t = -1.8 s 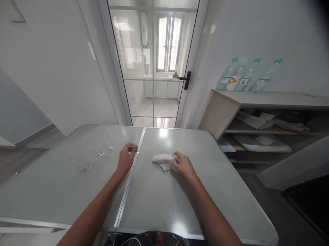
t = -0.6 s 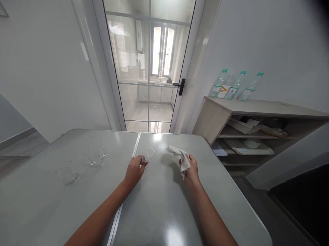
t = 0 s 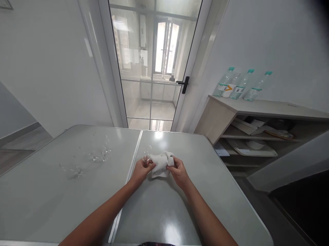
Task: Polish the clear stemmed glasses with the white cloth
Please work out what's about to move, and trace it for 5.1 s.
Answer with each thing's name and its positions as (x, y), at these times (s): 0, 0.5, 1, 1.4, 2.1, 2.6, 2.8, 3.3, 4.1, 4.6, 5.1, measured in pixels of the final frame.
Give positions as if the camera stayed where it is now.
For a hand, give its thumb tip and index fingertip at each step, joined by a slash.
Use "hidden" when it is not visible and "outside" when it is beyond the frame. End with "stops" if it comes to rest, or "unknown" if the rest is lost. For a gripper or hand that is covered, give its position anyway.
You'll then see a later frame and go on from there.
white cloth: (161, 165) (158, 184) (161, 170) (180, 157) (167, 166) (166, 171) (166, 170) (165, 174) (168, 171) (166, 173) (166, 169)
clear stemmed glass: (147, 157) (150, 159) (150, 163) (153, 157) (158, 166) (158, 169) (161, 171) (158, 170) (161, 168) stops
left hand: (156, 163)/(152, 165) (157, 169)/(148, 170) (152, 165)/(148, 168) (151, 164)/(151, 164) (155, 170)/(156, 165) (154, 172)/(154, 166) (158, 175)/(152, 178) (155, 173)/(155, 170) (157, 172)/(156, 169) (156, 173)/(156, 170) (157, 172)/(153, 174)
right hand: (167, 167)/(166, 162) (162, 174)/(158, 168) (171, 161)/(174, 169) (188, 153)/(186, 159) (168, 172)/(167, 153) (171, 177)/(163, 159) (173, 177)/(166, 161) (169, 177)/(165, 157) (171, 175)/(168, 154) (170, 175)/(166, 158) (172, 180)/(160, 167)

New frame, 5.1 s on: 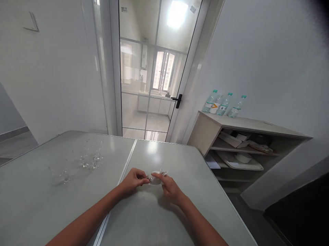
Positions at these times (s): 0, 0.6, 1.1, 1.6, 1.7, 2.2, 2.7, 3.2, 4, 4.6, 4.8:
white cloth: (158, 178) (157, 184) (156, 180) (161, 182) (161, 183) (161, 175) (149, 181) (158, 174) (157, 178) (160, 173) (157, 166)
clear stemmed glass: (154, 178) (153, 184) (152, 179) (154, 177) (153, 179) (156, 184) (156, 189) (152, 174) (155, 185) (149, 168) (149, 172)
left hand: (149, 182)/(145, 185) (150, 183)/(145, 188) (151, 183)/(144, 187) (149, 183)/(149, 179) (149, 183)/(147, 181) (151, 189)/(148, 189) (150, 191)/(152, 182) (149, 173)/(148, 180) (151, 188)/(150, 190) (147, 168)/(147, 176) (149, 170)/(146, 179)
right hand: (163, 190)/(152, 175) (164, 192)/(150, 177) (163, 187)/(155, 170) (165, 186)/(159, 166) (164, 187)/(158, 167) (167, 175)/(163, 166) (162, 177)/(155, 174) (165, 176)/(167, 163) (157, 176)/(152, 175) (163, 175)/(163, 163) (156, 186)/(151, 173)

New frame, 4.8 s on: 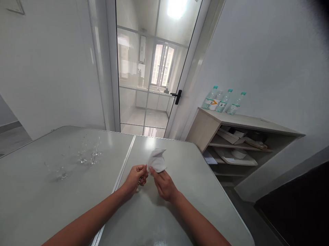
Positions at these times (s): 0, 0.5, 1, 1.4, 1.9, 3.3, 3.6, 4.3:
white cloth: (157, 161) (156, 174) (156, 174) (162, 159) (159, 179) (153, 183) (149, 193) (152, 179)
clear stemmed glass: (149, 167) (155, 180) (156, 172) (152, 170) (154, 180) (148, 174) stops
left hand: (149, 166)/(146, 174) (152, 184)/(148, 187) (154, 174)/(148, 179) (152, 169)/(147, 176) (153, 184)/(150, 186) (151, 173)/(150, 163) (150, 173)/(151, 164) (151, 175)/(149, 163)
right hand: (156, 181)/(151, 168) (158, 175)/(151, 175) (167, 165)/(158, 158) (158, 176)/(155, 164) (158, 171)/(153, 172) (153, 174)/(148, 176) (149, 178)/(148, 182) (150, 178)/(150, 179)

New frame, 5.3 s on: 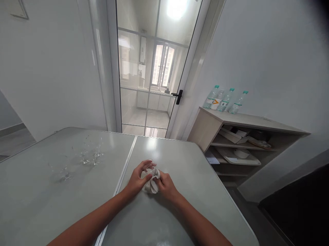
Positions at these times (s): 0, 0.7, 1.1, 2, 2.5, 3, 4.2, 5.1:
white cloth: (153, 181) (159, 171) (161, 177) (162, 171) (160, 172) (160, 179) hidden (153, 189)
clear stemmed glass: (149, 175) (146, 170) (154, 182) (156, 181) (154, 180) (153, 180) (152, 175) (151, 173)
left hand: (152, 174)/(152, 162) (151, 177)/(148, 161) (155, 188)/(158, 175) (154, 187)/(157, 174) (154, 187)/(155, 173) (154, 185)/(155, 171) (155, 181)/(154, 165) (147, 175)/(150, 161)
right hand: (153, 176)/(153, 181) (166, 163)/(161, 167) (159, 170)/(158, 169) (159, 169)/(160, 165) (161, 167)/(158, 164) (158, 169)/(158, 170) unknown

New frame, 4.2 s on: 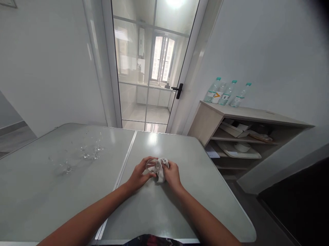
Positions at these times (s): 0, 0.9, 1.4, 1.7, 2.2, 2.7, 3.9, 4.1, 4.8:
white cloth: hidden (153, 182) (152, 168) (151, 170) (168, 164) (175, 177) (158, 172) (159, 177) (154, 178)
clear stemmed glass: (152, 169) (150, 166) (147, 161) (148, 163) (169, 153) (177, 150) (181, 152) stops
clear stemmed glass: (95, 152) (95, 152) (95, 152) (95, 152) (95, 152) (94, 149) (145, 173) (147, 173) (138, 158)
left hand: (155, 175)/(154, 159) (146, 169)/(150, 155) (147, 162)/(144, 150) (151, 165)/(149, 152) (120, 145)/(118, 140) (99, 144)/(94, 144) (148, 161)/(149, 158) (156, 170)/(149, 161) (144, 158)/(137, 150)

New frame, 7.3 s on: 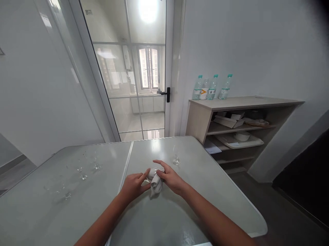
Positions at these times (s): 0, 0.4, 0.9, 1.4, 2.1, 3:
clear stemmed glass: (151, 176) (142, 188) (150, 178) (145, 185) (150, 176) (149, 178)
left hand: (151, 183)/(150, 170) (145, 181)/(135, 190) (150, 184)/(151, 172) (149, 178)/(140, 189) (151, 181)/(150, 171) (151, 183)/(153, 175)
right hand: (156, 170)/(153, 161) (153, 197)/(139, 191) (154, 172)/(152, 163) (159, 187)/(145, 180) (156, 173)/(153, 161) (156, 176)/(149, 167)

